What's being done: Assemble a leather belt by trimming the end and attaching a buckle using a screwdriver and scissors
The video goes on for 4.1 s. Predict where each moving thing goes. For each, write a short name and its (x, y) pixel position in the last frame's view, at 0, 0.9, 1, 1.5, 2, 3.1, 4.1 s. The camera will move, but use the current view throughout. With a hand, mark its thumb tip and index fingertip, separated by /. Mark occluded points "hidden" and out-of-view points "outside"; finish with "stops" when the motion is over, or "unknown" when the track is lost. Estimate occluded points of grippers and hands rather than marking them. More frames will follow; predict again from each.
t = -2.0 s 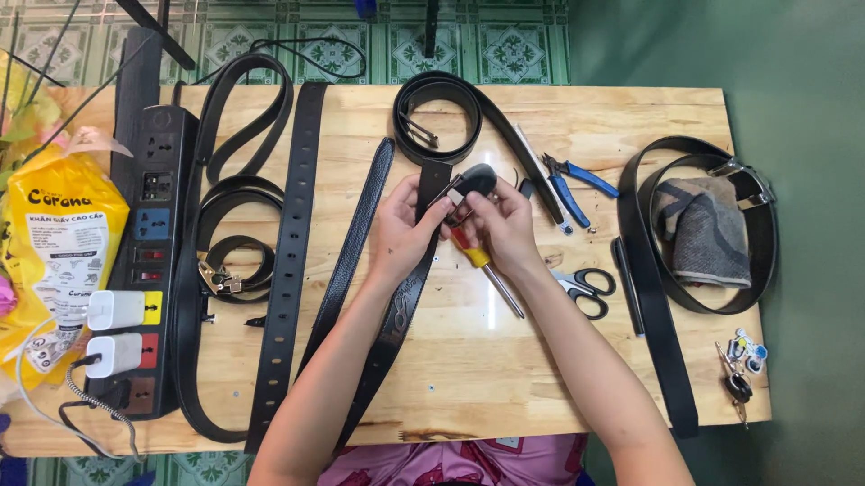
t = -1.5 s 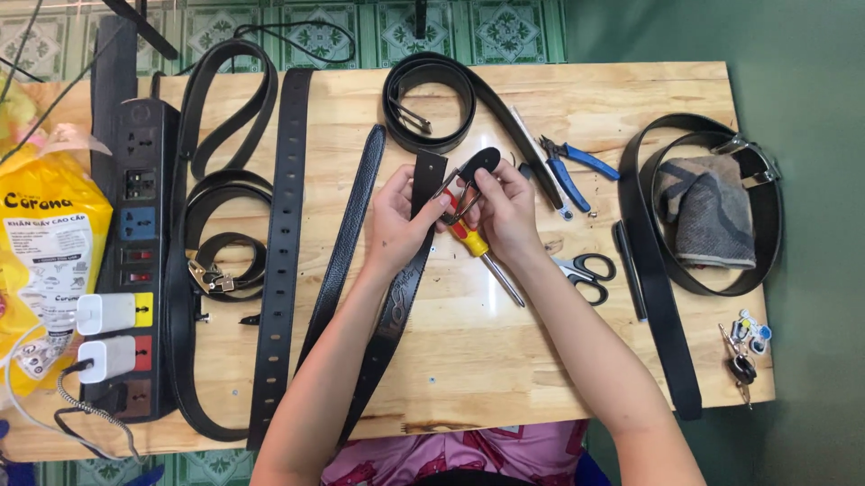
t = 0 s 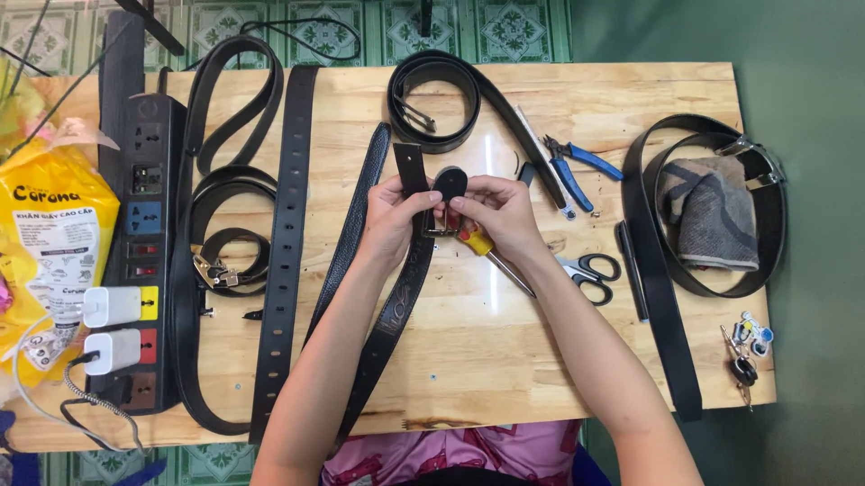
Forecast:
metal buckle with black leather tab: (446, 205) (452, 201) (452, 197) (445, 196) (440, 190) (442, 185) (453, 196)
left hand: (442, 194)/(435, 184) (443, 192)/(436, 183) (440, 192)/(431, 183) (452, 203)/(433, 178) (435, 190)/(421, 173) (436, 185)/(425, 166) (446, 199)/(429, 166)
right hand: (451, 204)/(451, 190) (443, 200)/(449, 193) (446, 197)/(454, 191) (453, 197)/(459, 198) (447, 201)/(454, 195) (439, 233)/(452, 222) (448, 205)/(462, 196)

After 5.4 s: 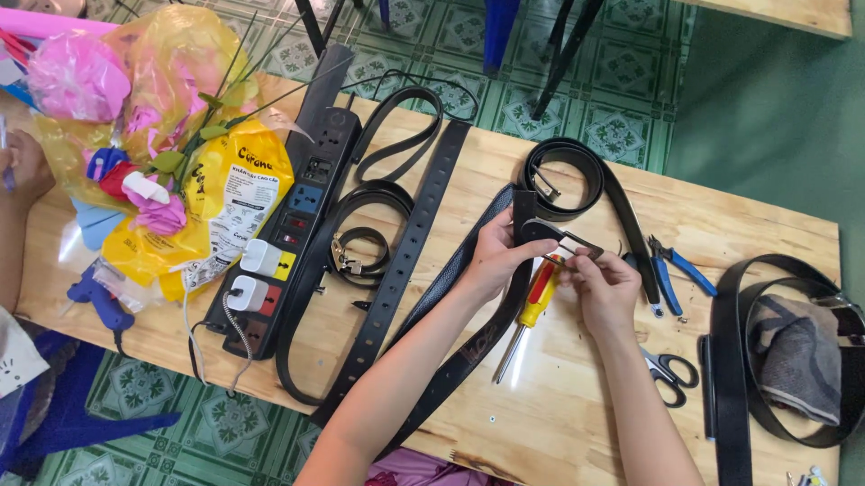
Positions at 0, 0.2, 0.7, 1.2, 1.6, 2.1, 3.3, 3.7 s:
black embossed leather belt strap: (480, 346) (481, 345) (484, 343) (488, 339) (481, 343) (483, 343) (467, 341) (481, 327)
metal buckle with black leather tab: (564, 243) (563, 241) (566, 253) (570, 263) (570, 261) (571, 262) (546, 250) (550, 252)
left hand: (558, 245)/(542, 214) (557, 247)/(543, 215) (560, 253)/(551, 222) (568, 268)/(559, 232) (561, 262)/(556, 230) (564, 266)/(559, 230) (545, 260)/(533, 223) (552, 255)/(537, 223)
right hand: (576, 260)/(577, 253) (576, 260)/(580, 257) (574, 288)/(570, 280) (556, 273)/(574, 269) (558, 265)/(574, 263) (558, 271)/(576, 272) (562, 262)/(560, 262) (563, 265)/(566, 259)

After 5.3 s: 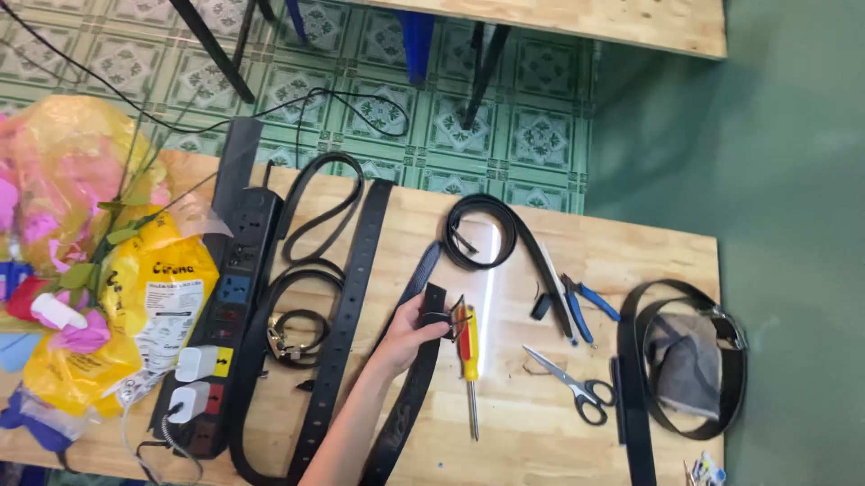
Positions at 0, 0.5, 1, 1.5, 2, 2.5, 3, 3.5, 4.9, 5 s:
black embossed leather belt strap: (399, 423) (396, 416) (396, 434) (381, 471) (440, 468) (425, 462) (427, 445) (433, 410) (434, 414) (433, 418)
metal buckle with black leather tab: (451, 320) (442, 313) (448, 328) (409, 390) (507, 396) (525, 366) (537, 290) (550, 296) (542, 318) (541, 318)
left hand: (453, 325)/(443, 304) (447, 323)/(440, 299) (451, 336)/(446, 307) (415, 389)/(411, 368) (500, 389)/(485, 380) (480, 362)/(478, 357) (487, 304)/(497, 302) (497, 316)/(505, 287) (495, 329)/(496, 312) (496, 332)/(497, 316)

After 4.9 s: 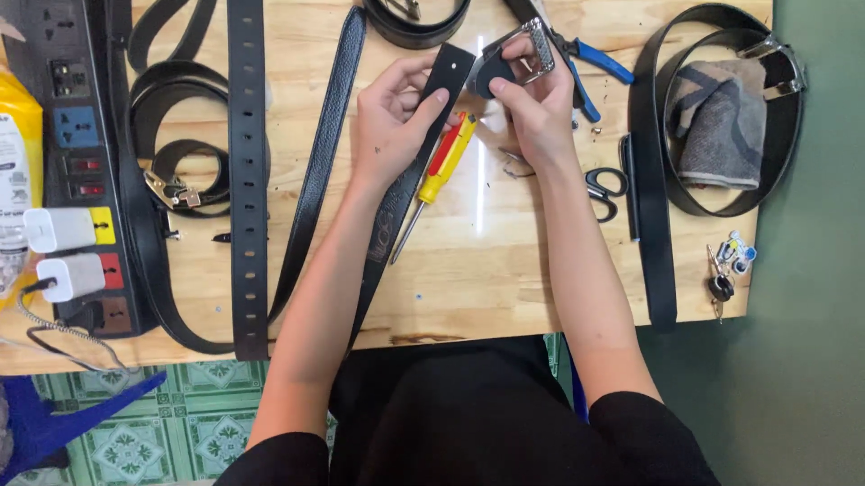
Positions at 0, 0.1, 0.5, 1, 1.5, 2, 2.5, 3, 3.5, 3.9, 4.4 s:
metal buckle with black leather tab: (514, 58) (513, 58) (525, 35) (498, 48) (489, 45) (501, 34) (508, 38) (457, 74) (469, 75) (471, 83) (464, 76)
small metal screw: (596, 130) (596, 130) (596, 130) (596, 130) (596, 130) (596, 130) (596, 130) (596, 130) (593, 132) (590, 133) (477, 97)
left hand: (446, 93)/(443, 64) (449, 96)/(446, 70) (453, 104)/(454, 72) (456, 102)/(449, 44) (456, 102)/(455, 48) (452, 103)/(455, 47) (439, 91)/(416, 16) (451, 95)/(437, 30) (456, 89)/(462, 73) (461, 107)/(473, 82) (469, 112)/(477, 94)
right hand: (492, 82)/(508, 57) (489, 85)/(508, 56) (511, 62)/(518, 30) (482, 80)/(504, 29) (480, 74)/(494, 34) (499, 64)/(508, 25) (495, 73)/(517, 23) (459, 95)/(471, 61) (599, 137)/(611, 121) (599, 142)/(606, 139) (486, 113)/(491, 98)

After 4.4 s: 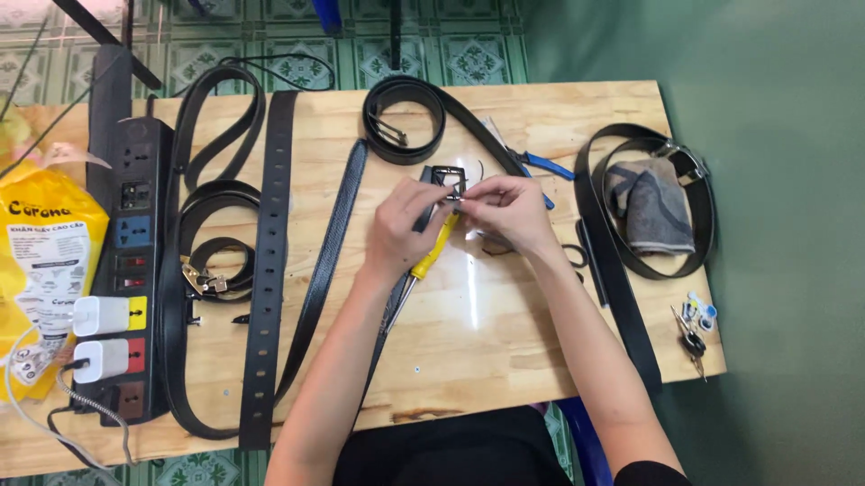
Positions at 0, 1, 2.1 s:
right hand: (465, 207)/(468, 196) (460, 216)/(463, 209) (472, 221)/(475, 216)

